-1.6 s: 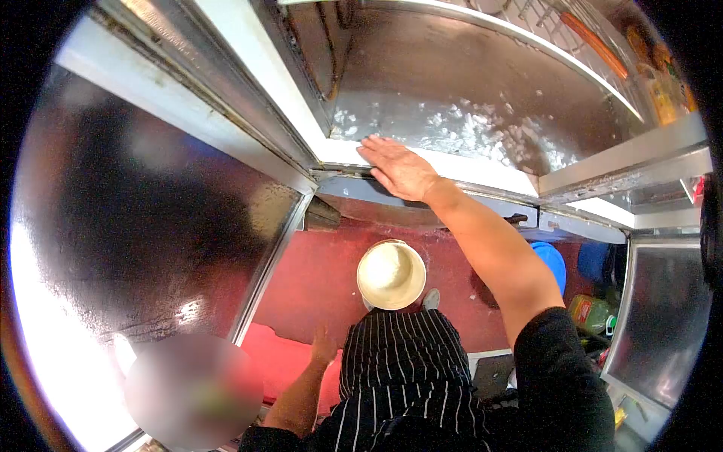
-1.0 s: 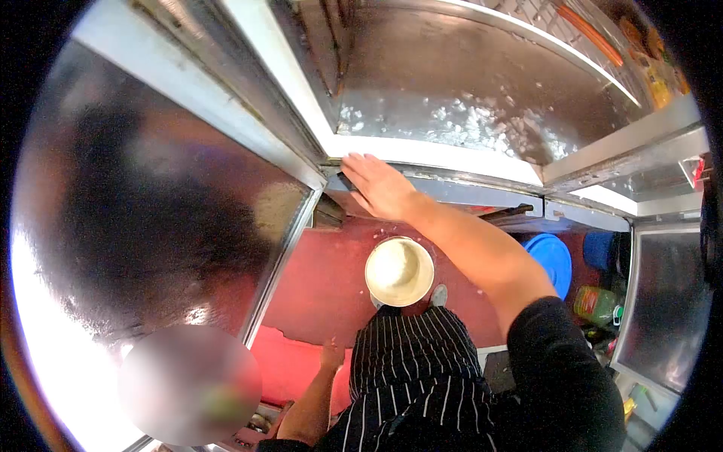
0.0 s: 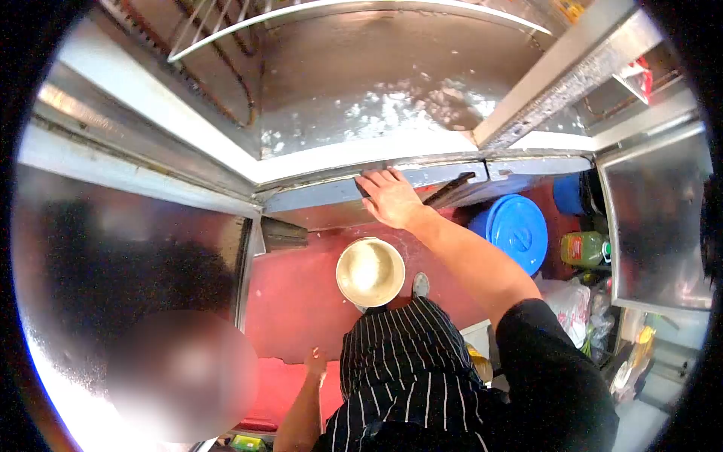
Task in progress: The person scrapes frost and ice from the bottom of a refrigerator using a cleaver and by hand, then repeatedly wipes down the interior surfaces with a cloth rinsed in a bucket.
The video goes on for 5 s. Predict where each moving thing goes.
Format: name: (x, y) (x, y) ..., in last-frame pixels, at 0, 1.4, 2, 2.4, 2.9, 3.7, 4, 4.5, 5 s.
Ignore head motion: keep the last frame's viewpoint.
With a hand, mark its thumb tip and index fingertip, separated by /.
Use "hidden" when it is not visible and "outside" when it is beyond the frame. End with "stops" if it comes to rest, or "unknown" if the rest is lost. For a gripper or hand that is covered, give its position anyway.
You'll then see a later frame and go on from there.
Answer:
left hand: (326, 351)/(320, 346) (348, 341)/(343, 335) (382, 327)/(372, 320) (375, 309)/(372, 308) (392, 292)/(392, 281) (460, 307)/(459, 301) (447, 311)/(444, 301) (431, 345)/(417, 337) (371, 371)/(365, 365)
right hand: (369, 201)/(364, 179) (528, 177)/(540, 164) (503, 209)/(500, 204) (510, 318)/(511, 315) (480, 398)/(481, 396) (508, 386)/(506, 382) (512, 371)/(510, 370) (519, 353)/(516, 353) (523, 328)/(521, 328)

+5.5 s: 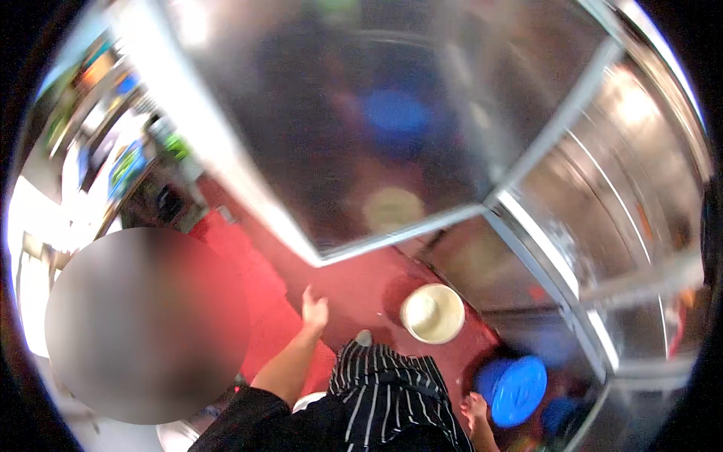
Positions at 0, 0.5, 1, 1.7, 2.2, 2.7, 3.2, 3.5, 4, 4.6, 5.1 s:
beige cleaning cloth: hidden hidden (333, 96) (333, 96) (333, 96) (334, 89) (298, 104) (233, 124) (246, 164) (326, 257) (427, 306)
stainless steel refrigerator door: (378, 124) (427, 107) (423, 91) (435, 155) stops
left hand: (325, 301)/(311, 287) (311, 256)/(288, 230) (307, 229)/(286, 201) (214, 274)/(210, 269) (207, 265)/(207, 266) (199, 242)/(199, 241) (213, 144)/(215, 150) (228, 121)/(241, 128) (263, 166)/(268, 170) (341, 235)/(349, 250) (440, 299)/(443, 311)
right hand: (469, 395)/(468, 393) (455, 311)/(453, 310) (441, 301)/(442, 300) (354, 279)/(360, 279) (262, 143)/(277, 129) (318, 90)/(334, 83) (288, 100)/(293, 100) (228, 121)/(234, 120) (228, 142)/(236, 152) (315, 236)/(337, 232) (422, 302)/(443, 309)

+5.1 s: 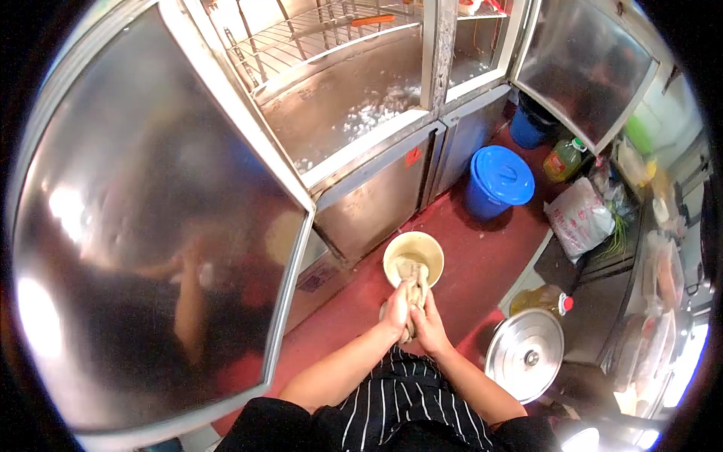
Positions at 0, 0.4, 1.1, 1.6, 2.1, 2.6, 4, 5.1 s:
beige cleaning cloth: (412, 294) (438, 222) (399, 79) (354, 109) (364, 98) (361, 89) (345, 131) (381, 147)
left hand: (408, 280)/(420, 276) (354, 154)/(354, 156) (322, 144)/(320, 144) (322, 143)/(316, 141) (324, 148)/(318, 145) (325, 147)/(320, 144) (325, 151)/(316, 146) (322, 147)/(313, 138)
right hand: (411, 307)/(420, 281) (438, 219)/(437, 208) (396, 77)/(395, 66) (361, 106)/(349, 102) (365, 90)/(360, 87) (349, 96)/(348, 91) (336, 141)/(331, 127) (378, 141)/(368, 139)

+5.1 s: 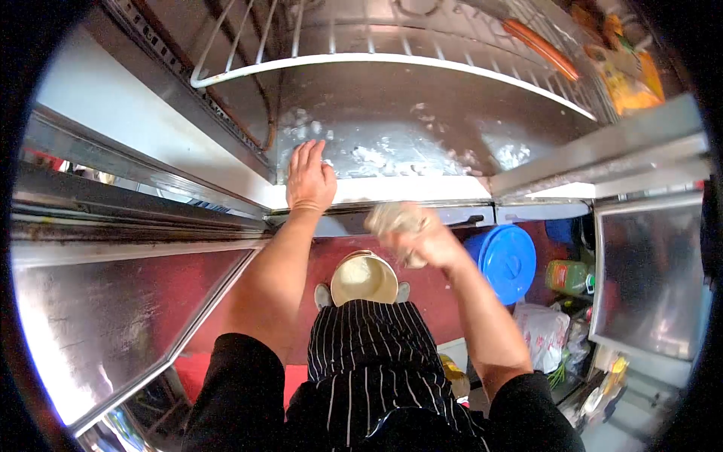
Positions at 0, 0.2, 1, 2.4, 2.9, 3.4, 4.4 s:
beige cleaning cloth: (395, 226) (381, 279) (374, 305) (382, 316) (378, 317) (386, 309) (436, 244)
left hand: (323, 165)/(319, 142) (359, 214)/(360, 194) (365, 281)/(374, 283) (374, 323)/(375, 314) (372, 324)/(366, 318) (390, 303)/(385, 290) (322, 182)/(324, 172)
right hand: (390, 240)/(381, 220) (374, 292)/(374, 274) (390, 292)/(381, 289) (373, 328)/(375, 313) (377, 331)/(381, 318) (391, 312)/(400, 299) (460, 244)/(459, 234)

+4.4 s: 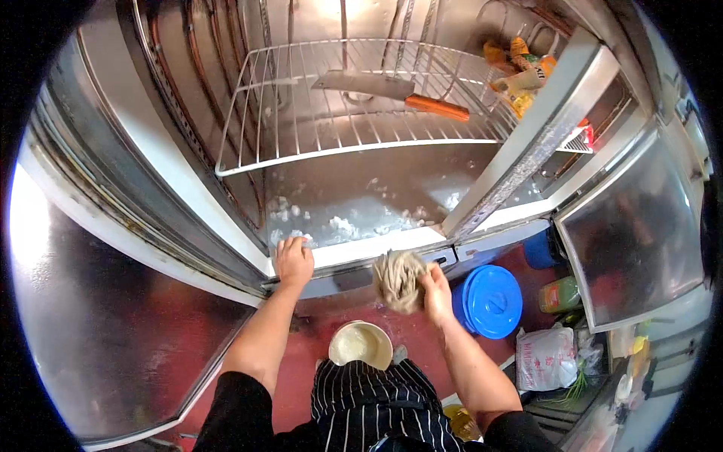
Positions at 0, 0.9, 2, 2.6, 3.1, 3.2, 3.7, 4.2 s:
beige cleaning cloth: (400, 280) (343, 180) (300, 227) (409, 190) (363, 217) (354, 223) (338, 218) (365, 257)
left hand: (305, 249)/(306, 242) (300, 245)/(297, 236) (301, 238)/(277, 222) (303, 233)/(284, 224) (341, 217)/(327, 215) (339, 211)/(327, 210) (325, 208)/(324, 207) (353, 260)/(347, 251)
right hand: (419, 275)/(417, 268) (349, 187)/(350, 176) (312, 238)/(296, 233) (405, 186)/(403, 177) (365, 219)/(365, 200) (354, 219)/(350, 204) (339, 214)/(333, 204) (373, 269)/(364, 251)

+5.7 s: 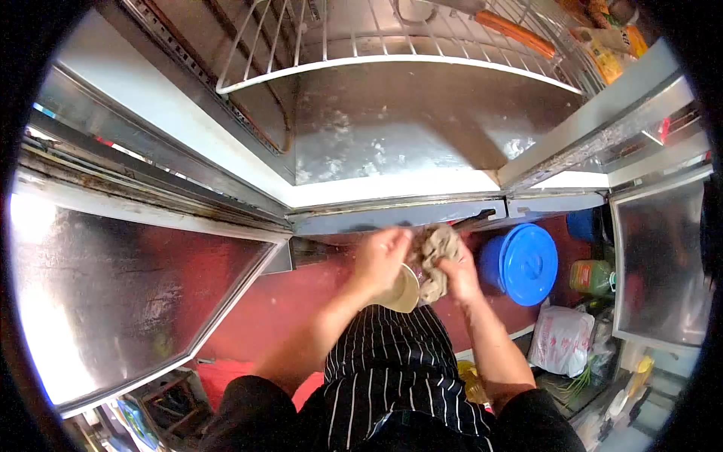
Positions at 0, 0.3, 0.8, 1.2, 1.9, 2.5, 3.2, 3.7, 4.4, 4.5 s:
beige cleaning cloth: (436, 258) (458, 155) (379, 120) (315, 150) (332, 152) (400, 153) (403, 287) (394, 291) (394, 303) (394, 302)
left hand: (403, 231)/(403, 235) (330, 173)/(330, 170) (327, 170)/(321, 164) (322, 167)/(303, 149) (321, 165)/(305, 149) (324, 165)/(312, 152) (382, 259)/(398, 260) (405, 282)/(400, 279) (383, 283)/(390, 280) (385, 281)/(392, 276)
right hand: (436, 262)/(435, 232) (455, 158)/(456, 137) (356, 124)/(374, 105) (321, 163)/(314, 148) (354, 178)/(337, 162) (403, 166)/(396, 151) (409, 279)/(394, 272) (390, 308)/(394, 295) (415, 289)/(406, 285) (417, 287)/(396, 290)

